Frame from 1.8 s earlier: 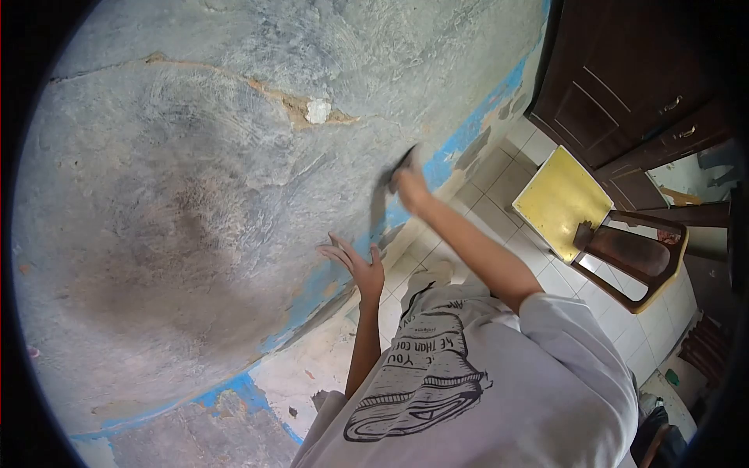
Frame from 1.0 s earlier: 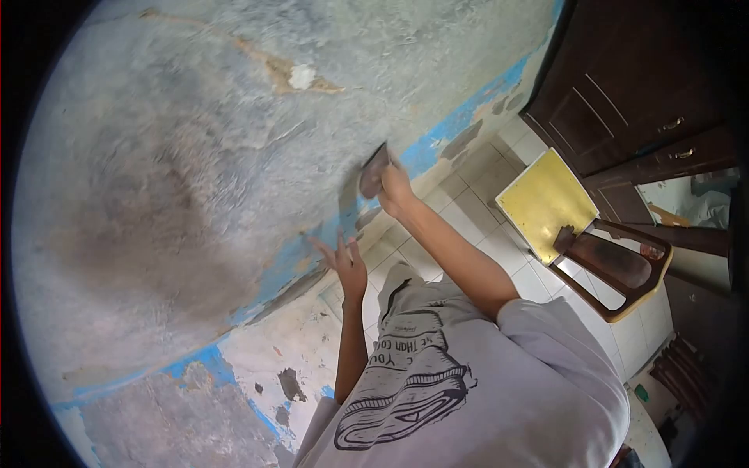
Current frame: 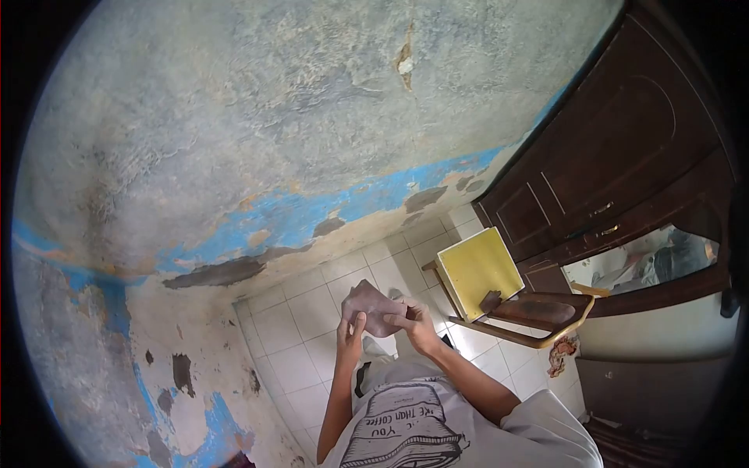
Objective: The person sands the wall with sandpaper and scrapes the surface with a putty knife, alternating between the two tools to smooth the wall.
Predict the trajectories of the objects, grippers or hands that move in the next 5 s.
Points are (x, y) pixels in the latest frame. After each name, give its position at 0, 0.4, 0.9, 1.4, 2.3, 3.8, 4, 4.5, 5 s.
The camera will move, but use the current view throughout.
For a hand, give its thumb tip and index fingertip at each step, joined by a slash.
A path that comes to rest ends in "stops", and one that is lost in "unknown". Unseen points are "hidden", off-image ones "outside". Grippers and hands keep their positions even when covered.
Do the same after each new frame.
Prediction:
folded brown sandpaper: (373, 309) (422, 292) (524, 239) (499, 221) (402, 178) (398, 173) (403, 174) (408, 159) (407, 167)
left hand: (363, 314)/(359, 302) (411, 294)/(407, 290) (492, 253)/(481, 248) (440, 205)/(421, 191) (396, 130)/(360, 115) (394, 148)/(363, 123) (398, 145)/(366, 121) (397, 149)/(365, 124) (397, 152)/(365, 127)
right hand: (388, 318)/(387, 308) (424, 297)/(423, 281) (526, 241)/(525, 229) (500, 221)/(497, 213) (398, 173)/(400, 169) (395, 176)/(397, 172) (399, 173)/(396, 173) (407, 158)/(409, 152) (403, 167)/(406, 158)

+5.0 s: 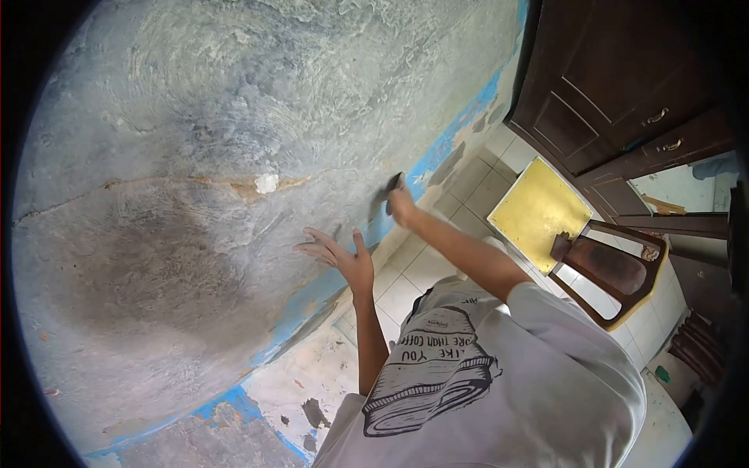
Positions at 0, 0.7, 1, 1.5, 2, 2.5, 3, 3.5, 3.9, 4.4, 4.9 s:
folded brown sandpaper: (393, 191) (400, 190) (395, 191) (399, 189) (395, 188) (412, 176) (406, 176) (433, 146) (433, 140) (444, 128) (448, 123)
left hand: (357, 230)/(306, 232) (370, 237)/(325, 233) (369, 235)/(325, 235) (369, 237)/(326, 232) (366, 245)/(326, 236) (368, 243)/(326, 234) (375, 227)/(334, 222) (389, 215)/(353, 218) (403, 206)/(368, 210) (385, 184)/(358, 197) (394, 182)/(365, 193)
right hand: (389, 196)/(387, 180) (394, 194)/(392, 181) (390, 195)/(392, 180) (388, 190)/(396, 177) (387, 194)/(393, 177) (402, 182)/(405, 163) (400, 188)/(414, 160) (427, 157)/(444, 135) (430, 148)/(445, 125) (439, 132)/(448, 117) (443, 123)/(443, 118)

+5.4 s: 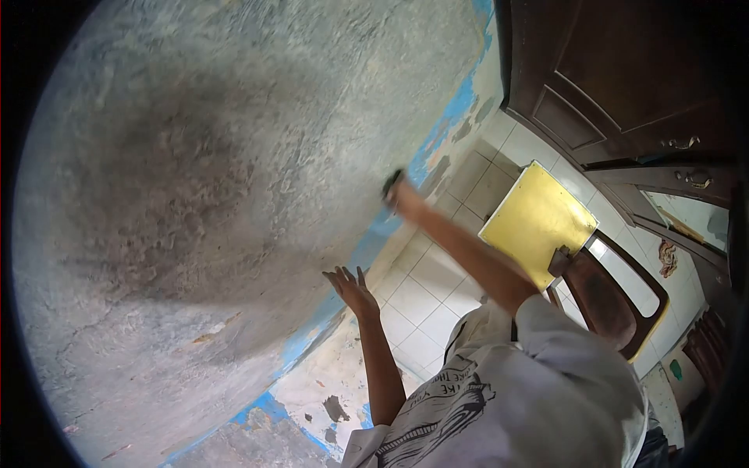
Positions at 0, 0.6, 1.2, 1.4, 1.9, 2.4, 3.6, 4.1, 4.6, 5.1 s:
folded brown sandpaper: (393, 187) (405, 155) (349, 197) (353, 228) (358, 237) (351, 243) (369, 328) (230, 393) (197, 406) (204, 411)
left hand: (337, 268)/(323, 272) (319, 301)/(312, 301) (302, 312)/(286, 321) (301, 319)/(283, 326) unknown
right hand: (389, 186)/(386, 174) (394, 155)/(393, 150) (339, 218)/(341, 194) (342, 241)/(348, 208) (353, 240)/(357, 235) (344, 241)/(343, 239) (371, 335)/(386, 333) (328, 322)/(330, 320) (304, 346)/(304, 340) (266, 364)/(255, 344)

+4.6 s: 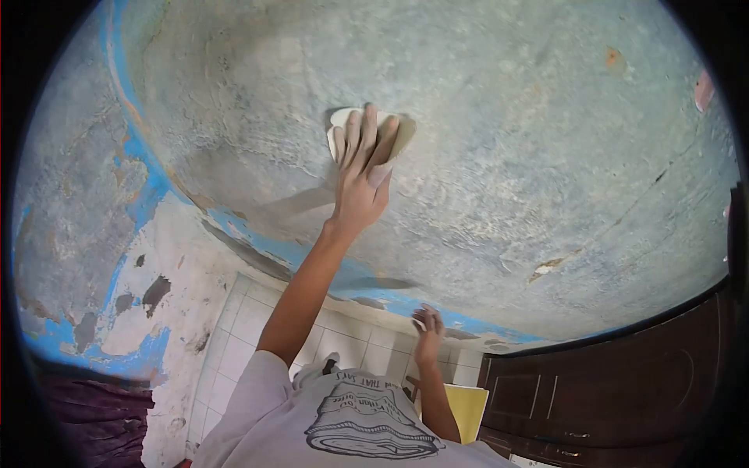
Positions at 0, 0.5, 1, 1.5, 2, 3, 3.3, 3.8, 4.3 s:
folded brown sandpaper: (371, 137) (316, 133) (330, 191) (362, 231) (369, 227) (293, 171) (308, 220) (273, 180) (235, 160)
left hand: (390, 166)/(393, 128) (347, 145)/(333, 107) (357, 203)/(343, 174) (383, 238)/(367, 210) (398, 234)/(376, 210) (319, 173)/(289, 151) (328, 225)/(313, 200) (293, 194)/(286, 166) (254, 171)/(250, 144)
right hand: (430, 313)/(424, 306) (434, 284)/(462, 271) (423, 291)/(452, 277) (428, 286)/(449, 273) (462, 301)/(468, 284) (450, 300)/(470, 286) (391, 276)/(424, 262) (355, 258)/(393, 238) (328, 247)/(363, 225)

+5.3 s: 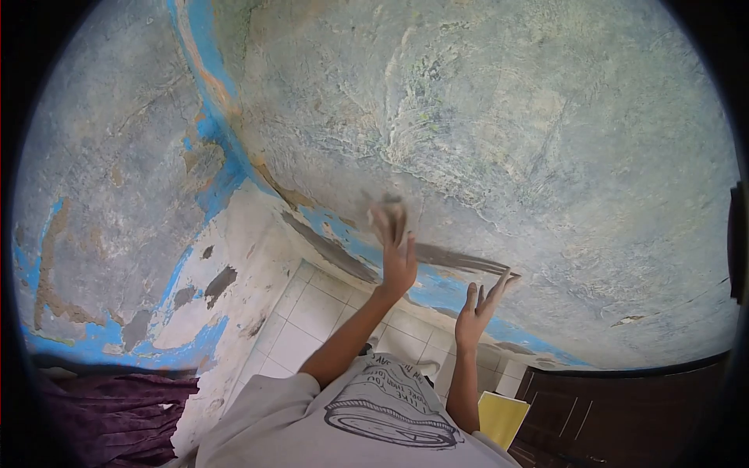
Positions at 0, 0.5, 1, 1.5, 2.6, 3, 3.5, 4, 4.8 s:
folded brown sandpaper: (389, 220) (382, 194) (405, 189) (449, 223) (486, 359) (476, 378) (407, 360) (333, 353) (372, 247)
left hand: (412, 235)/(394, 207) (409, 203)/(389, 174) (437, 206)/(412, 173) (480, 237)/(461, 202) (484, 361)/(479, 353) (472, 378)/(469, 367) (351, 343)/(363, 328) (301, 329)/(315, 324) (277, 198)/(289, 186)
right hand: (475, 282)/(513, 268) (473, 284)/(510, 267) (477, 291)/(516, 276) (504, 307)/(543, 295) (499, 374)/(493, 360) (482, 374)/(480, 367) (406, 364)/(415, 344) (331, 351)/(338, 332) (381, 257)/(374, 227)

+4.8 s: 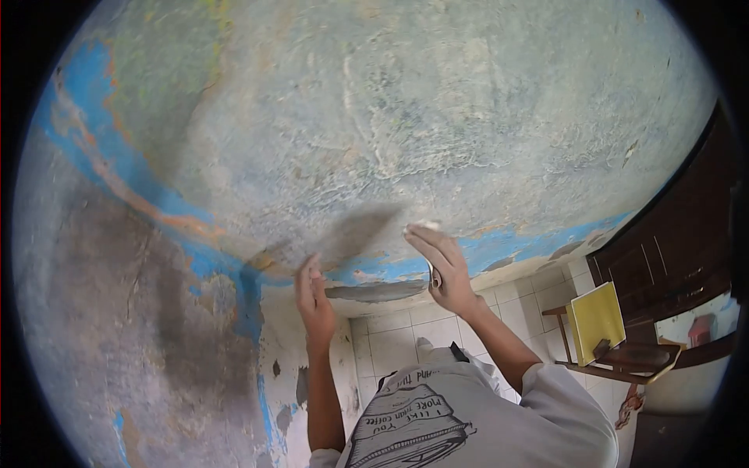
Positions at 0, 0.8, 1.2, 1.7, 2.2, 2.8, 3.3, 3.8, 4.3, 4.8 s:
folded brown sandpaper: (426, 248) (494, 188) (505, 182) (486, 188) (476, 188) (488, 184) (482, 178) (487, 174) (484, 170) (426, 220)
left hand: (315, 274)/(316, 258) (360, 201)/(329, 180) (362, 200)/(330, 180) (367, 206)/(336, 187) (369, 208)/(335, 190) unknown
right hand: (438, 250)/(417, 232) (469, 193)/(476, 167) (490, 184)/(491, 159) (472, 191)/(478, 167) (470, 193)/(475, 168) (478, 189)/(482, 163) (461, 185)/(469, 157) (478, 183)/(482, 157) (470, 177)/(480, 154) (429, 232)/(418, 208)

